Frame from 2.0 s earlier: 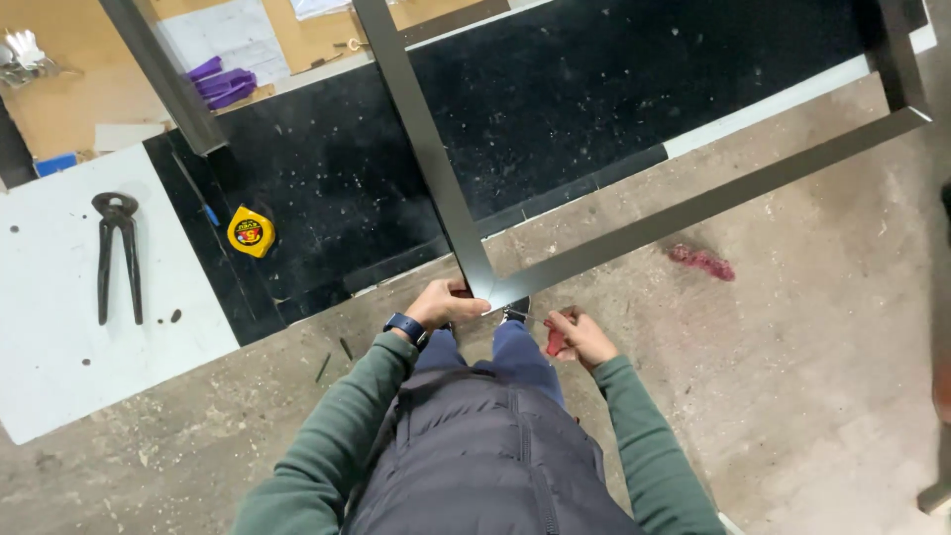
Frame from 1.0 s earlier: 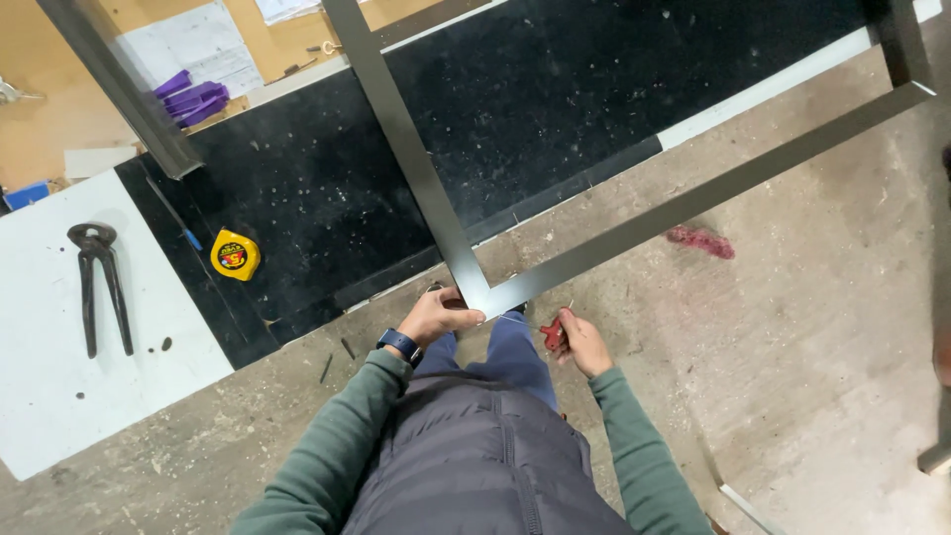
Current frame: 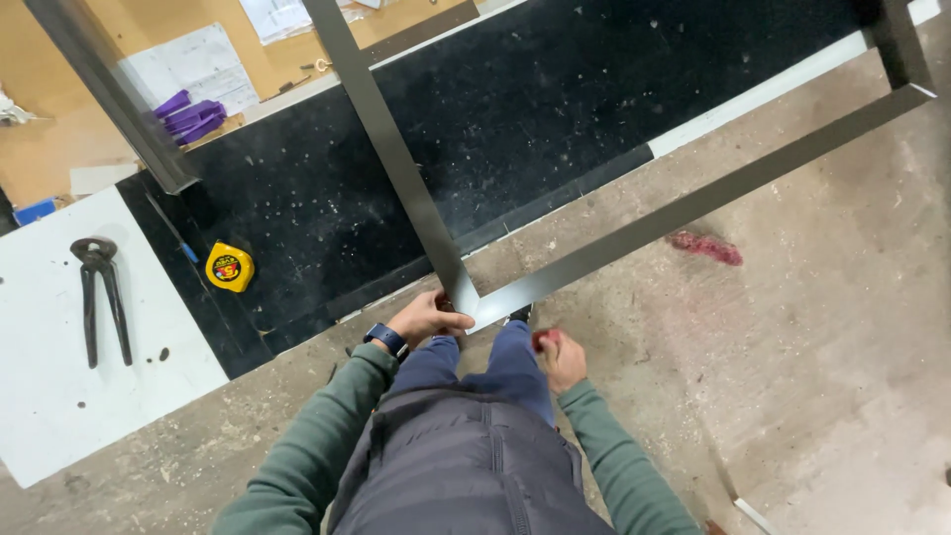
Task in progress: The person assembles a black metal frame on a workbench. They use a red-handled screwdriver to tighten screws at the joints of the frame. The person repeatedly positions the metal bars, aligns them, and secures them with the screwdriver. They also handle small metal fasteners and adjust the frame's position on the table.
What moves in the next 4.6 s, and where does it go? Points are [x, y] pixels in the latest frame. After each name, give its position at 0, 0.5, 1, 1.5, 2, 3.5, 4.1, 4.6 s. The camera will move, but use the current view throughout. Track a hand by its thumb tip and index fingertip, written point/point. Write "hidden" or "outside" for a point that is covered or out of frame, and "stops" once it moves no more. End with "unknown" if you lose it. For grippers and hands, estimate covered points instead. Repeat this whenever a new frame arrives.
black rectangular metal frame: [691, 205] [679, 210] [698, 212] [690, 202] [687, 201] [688, 214] [667, 237] hidden
red T-handle screwdriver: [542, 342] [534, 351] [541, 345] [544, 322] [529, 332] [508, 337] [536, 360] [633, 362]
left hand: [469, 320]/[467, 304] [470, 310]/[460, 288] [463, 324]/[464, 299] [464, 323]/[463, 301] [458, 322]/[462, 295] [454, 322]/[451, 303] [441, 335]/[436, 322] unknown
right hand: [543, 338]/[543, 337] [520, 368]/[536, 325] [519, 333]/[512, 329] [533, 317]/[549, 315] [524, 329]/[532, 325] [509, 315]/[509, 331] [529, 346]/[523, 358] [638, 355]/[630, 349]

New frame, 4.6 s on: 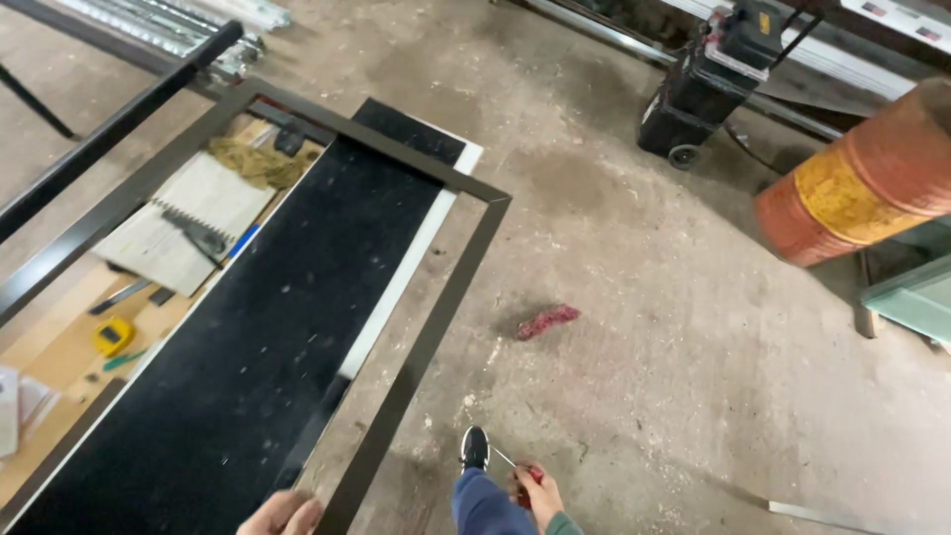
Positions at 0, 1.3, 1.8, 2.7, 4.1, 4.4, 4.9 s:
black rectangular metal frame: hidden [489, 271] [497, 259] [496, 263] [479, 307] stops
red T-handle screwdriver: [526, 476] [519, 283] [524, 274] [534, 271] [530, 305] [530, 296] [531, 308]
right hand: [522, 467]/[517, 465] [524, 279]/[520, 277] [531, 266]/[524, 269] [530, 275]/[532, 270] [544, 295]/[528, 311] [536, 288]/[527, 298] [528, 305]/[525, 314]

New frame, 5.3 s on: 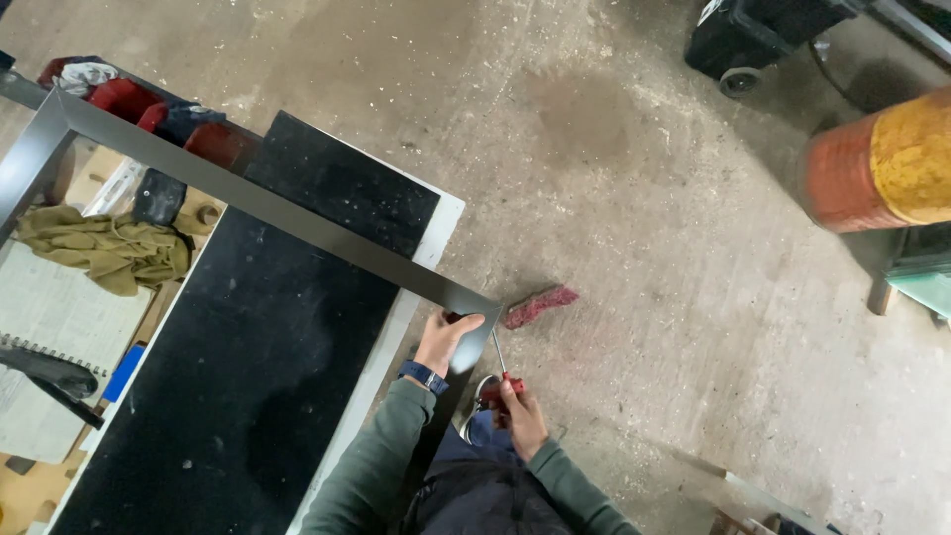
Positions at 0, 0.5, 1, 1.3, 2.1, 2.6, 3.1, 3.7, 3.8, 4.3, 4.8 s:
left hand: [478, 318]/[475, 313] [471, 324]/[470, 321] [473, 323]/[471, 318] [483, 316]/[468, 291] [473, 324]/[480, 289] [477, 327]/[480, 285] [489, 314]/[484, 288] [501, 302]/[493, 293] [499, 305]/[493, 296] [497, 304]/[492, 291] [484, 307]/[493, 293]
right hand: [506, 384]/[494, 398] [514, 381]/[499, 398] [519, 375]/[509, 399] [496, 409]/[511, 372] [494, 377]/[504, 342] [504, 378]/[507, 335] [503, 380]/[496, 343] [497, 369]/[501, 344] [496, 370]/[499, 344] [507, 377]/[507, 336] [518, 357]/[498, 344]

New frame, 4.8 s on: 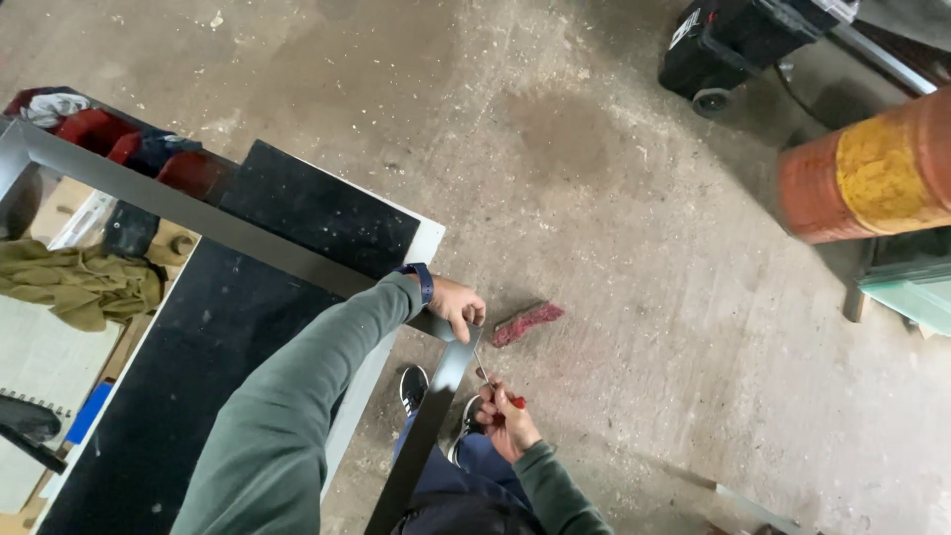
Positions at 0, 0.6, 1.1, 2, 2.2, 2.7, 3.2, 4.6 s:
black rectangular metal frame: [409, 467] [411, 469] [409, 470] [409, 478] [409, 479] [384, 529] [419, 533] [392, 531]
red T-handle screwdriver: [505, 403] [503, 410] [505, 412] [504, 415] [504, 411] [506, 429] [507, 428] [502, 403]
left hand: [466, 339]/[475, 324] [481, 332]/[476, 323] [474, 335]/[474, 326] [471, 338]/[472, 327] [473, 341]/[469, 322] [445, 361]/[453, 322] [446, 502]/[420, 478] [472, 346]/[462, 316]
right hand: [503, 388]/[483, 375] [495, 392]/[487, 389] [481, 400]/[474, 383] [507, 393]/[476, 379] [508, 391]/[492, 383] [500, 443]/[512, 411] [503, 440]/[501, 423] [494, 392]/[489, 372]

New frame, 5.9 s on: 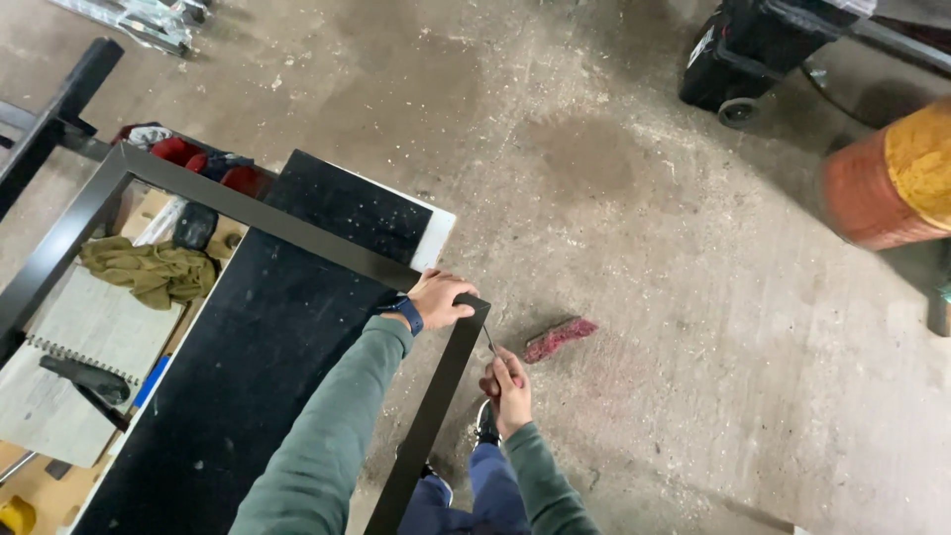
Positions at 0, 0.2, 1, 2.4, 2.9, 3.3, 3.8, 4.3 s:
black rectangular metal frame: [407, 467] [408, 467] [399, 475] [437, 438] [437, 433] [451, 407] [468, 360] outside
red T-handle screwdriver: [501, 374] [495, 377] [505, 405] [523, 309] [498, 305] [501, 302] [518, 298] [341, 357]
left hand: [470, 314]/[473, 297] [469, 312]/[471, 297] [468, 322]/[472, 304] [474, 337]/[473, 310] [476, 327]/[474, 300] [475, 303]/[467, 297] [478, 303]/[453, 295] [379, 437]/[372, 427]
right hand: [497, 359]/[493, 349] [497, 360]/[492, 353] [510, 402]/[506, 385] [554, 342]/[551, 333] [540, 335]/[540, 329] [541, 338]/[540, 336] [554, 337]/[551, 333] [403, 359]/[399, 355]

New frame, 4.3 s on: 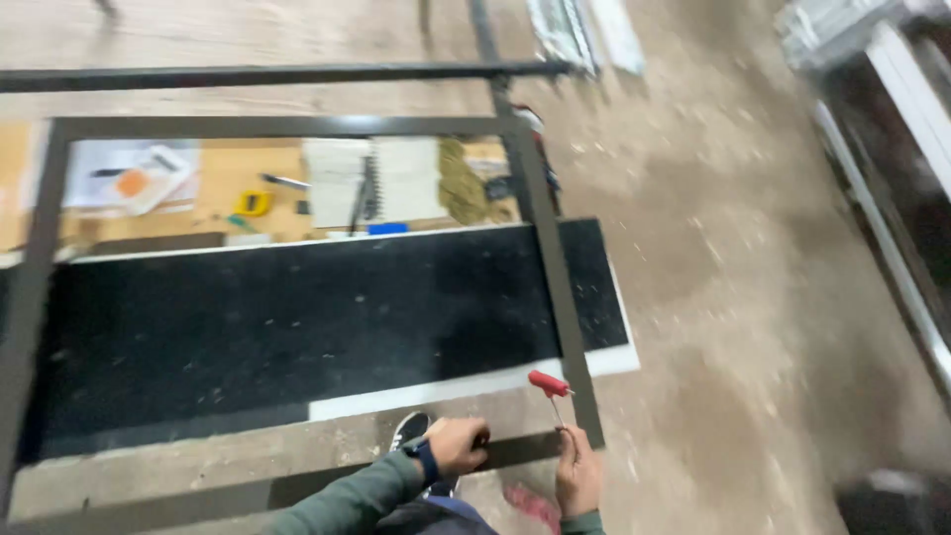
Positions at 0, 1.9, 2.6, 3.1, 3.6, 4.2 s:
black rectangular metal frame: [305, 486] [289, 480] [315, 83] [331, 500] outside [245, 496]
red T-handle screwdriver: [550, 386] [383, 335] stops
left hand: [484, 453]/[483, 438] [97, 365]/[46, 351] [96, 411]/[64, 414] [177, 488]/[175, 491] outside [78, 508]/[20, 491]

